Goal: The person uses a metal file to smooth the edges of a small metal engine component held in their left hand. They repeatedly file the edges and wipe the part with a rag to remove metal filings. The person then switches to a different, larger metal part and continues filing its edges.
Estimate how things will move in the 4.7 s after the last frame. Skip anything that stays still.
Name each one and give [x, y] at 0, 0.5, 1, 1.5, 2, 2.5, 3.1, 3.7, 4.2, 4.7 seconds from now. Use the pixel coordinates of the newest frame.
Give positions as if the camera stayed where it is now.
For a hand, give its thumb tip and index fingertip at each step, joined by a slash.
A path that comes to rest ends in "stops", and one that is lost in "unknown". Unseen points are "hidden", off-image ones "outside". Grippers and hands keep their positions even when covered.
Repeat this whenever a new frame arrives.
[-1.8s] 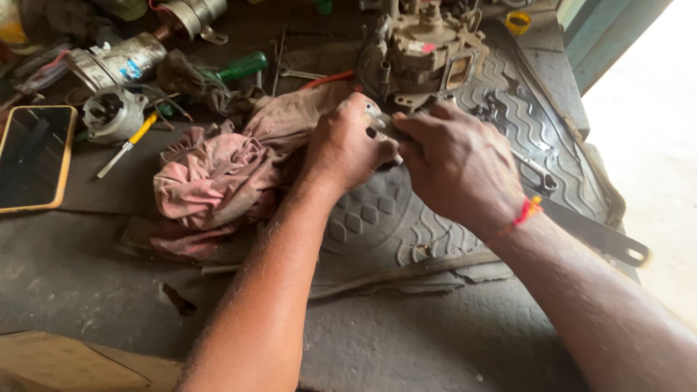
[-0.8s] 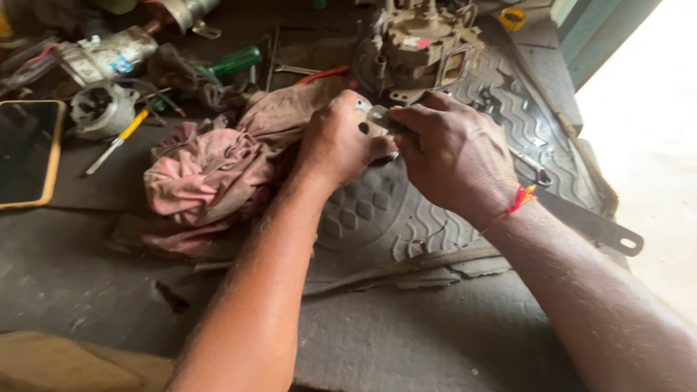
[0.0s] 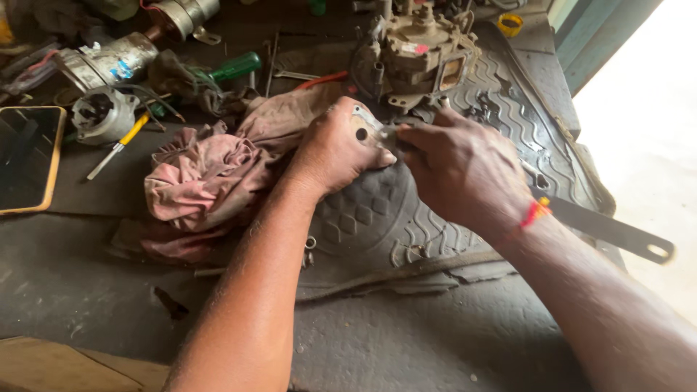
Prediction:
small square metal engine cover: [367, 131] [367, 129] [363, 130] [377, 150] [389, 148] stops
long flat metal blade (file): [552, 208] [545, 204] [530, 205] [597, 215] [577, 191] [563, 183] [564, 176] [559, 183] [536, 183] [553, 200]
left hand: [391, 160]/[362, 118] [391, 157]/[364, 114] [386, 155]/[364, 115] [393, 189]/[386, 133] [410, 182]/[381, 111] [394, 176]/[383, 122] [390, 170]/[390, 134] stops
right hand: [405, 152]/[399, 134] [397, 148]/[391, 132] [385, 147]/[380, 129] [430, 150]/[427, 129] [434, 170]/[430, 158] [431, 169]/[424, 155] [430, 163]/[425, 152] [419, 163]/[417, 155] [409, 166]/[406, 154] [410, 164]/[406, 159]

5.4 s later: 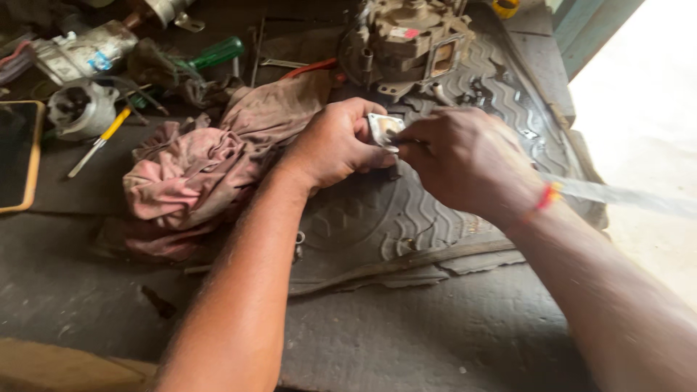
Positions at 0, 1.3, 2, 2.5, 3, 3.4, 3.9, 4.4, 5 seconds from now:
small square metal engine cover: [386, 131] [379, 128] [368, 128] [381, 132] stops
long flat metal blade (file): [550, 182] [534, 179] [529, 176] [578, 185] [569, 170] [568, 178] [547, 162] [571, 174] [573, 177]
left hand: [391, 161]/[389, 121] [393, 157]/[385, 120] [395, 158]/[384, 121] [383, 162]/[374, 121] [388, 161]/[378, 122] [389, 159]/[384, 120] [390, 158]/[391, 120] [372, 146]/[376, 107] [392, 166]/[379, 107]
right hand: [401, 149]/[404, 147] [390, 140]/[394, 135] [385, 133]/[383, 127] [420, 146]/[417, 140] [420, 139]/[417, 134] [422, 138]/[418, 137] [414, 122]/[418, 121] [422, 141]/[418, 140] [427, 151]/[423, 143]

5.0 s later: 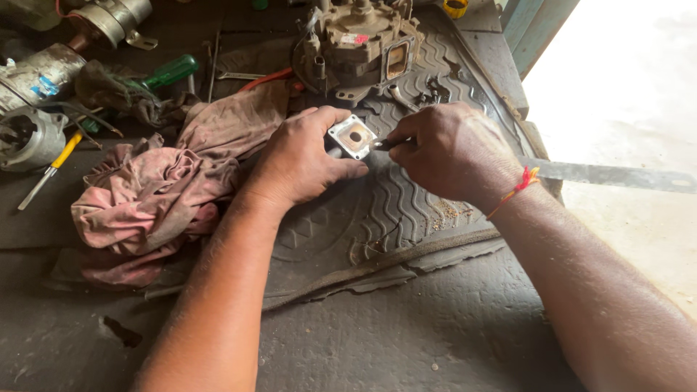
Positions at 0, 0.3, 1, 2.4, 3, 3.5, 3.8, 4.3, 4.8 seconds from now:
long flat metal blade (file): [538, 169] [542, 169] [535, 170] [528, 172] [543, 173] [542, 170] [541, 167] [524, 156] [517, 158]
left hand: [364, 171]/[346, 113] [357, 172]/[352, 110] [358, 167]/[352, 111] [356, 168]/[353, 114] [354, 168]/[349, 111] [352, 166]/[349, 110] [354, 167]/[349, 112] [353, 172]/[345, 111] [349, 172]/[351, 110]
right hand: [397, 153]/[392, 145] [397, 145]/[396, 141] [387, 143]/[390, 140] [382, 139]/[383, 135] [387, 144]/[386, 145] [395, 144]/[397, 146] [397, 147]/[397, 147] [383, 150]/[383, 154] [377, 153]/[376, 150]

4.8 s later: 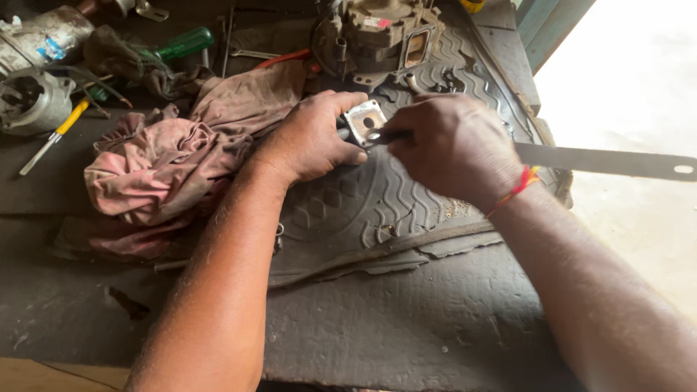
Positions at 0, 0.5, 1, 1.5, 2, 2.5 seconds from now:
long flat metal blade (file): [533, 155] [541, 157] [539, 153] [519, 157] [524, 156] [542, 154]
left hand: [361, 161]/[366, 99] [362, 161]/[363, 100] [359, 162]/[361, 102] [364, 161]/[363, 100] [362, 163]/[367, 103] [378, 167]/[365, 105]
right hand: [393, 142]/[391, 140] [400, 146]/[398, 145] [404, 138]/[397, 136] [390, 139]/[383, 136] [396, 137]/[394, 130] [409, 117]/[409, 105]

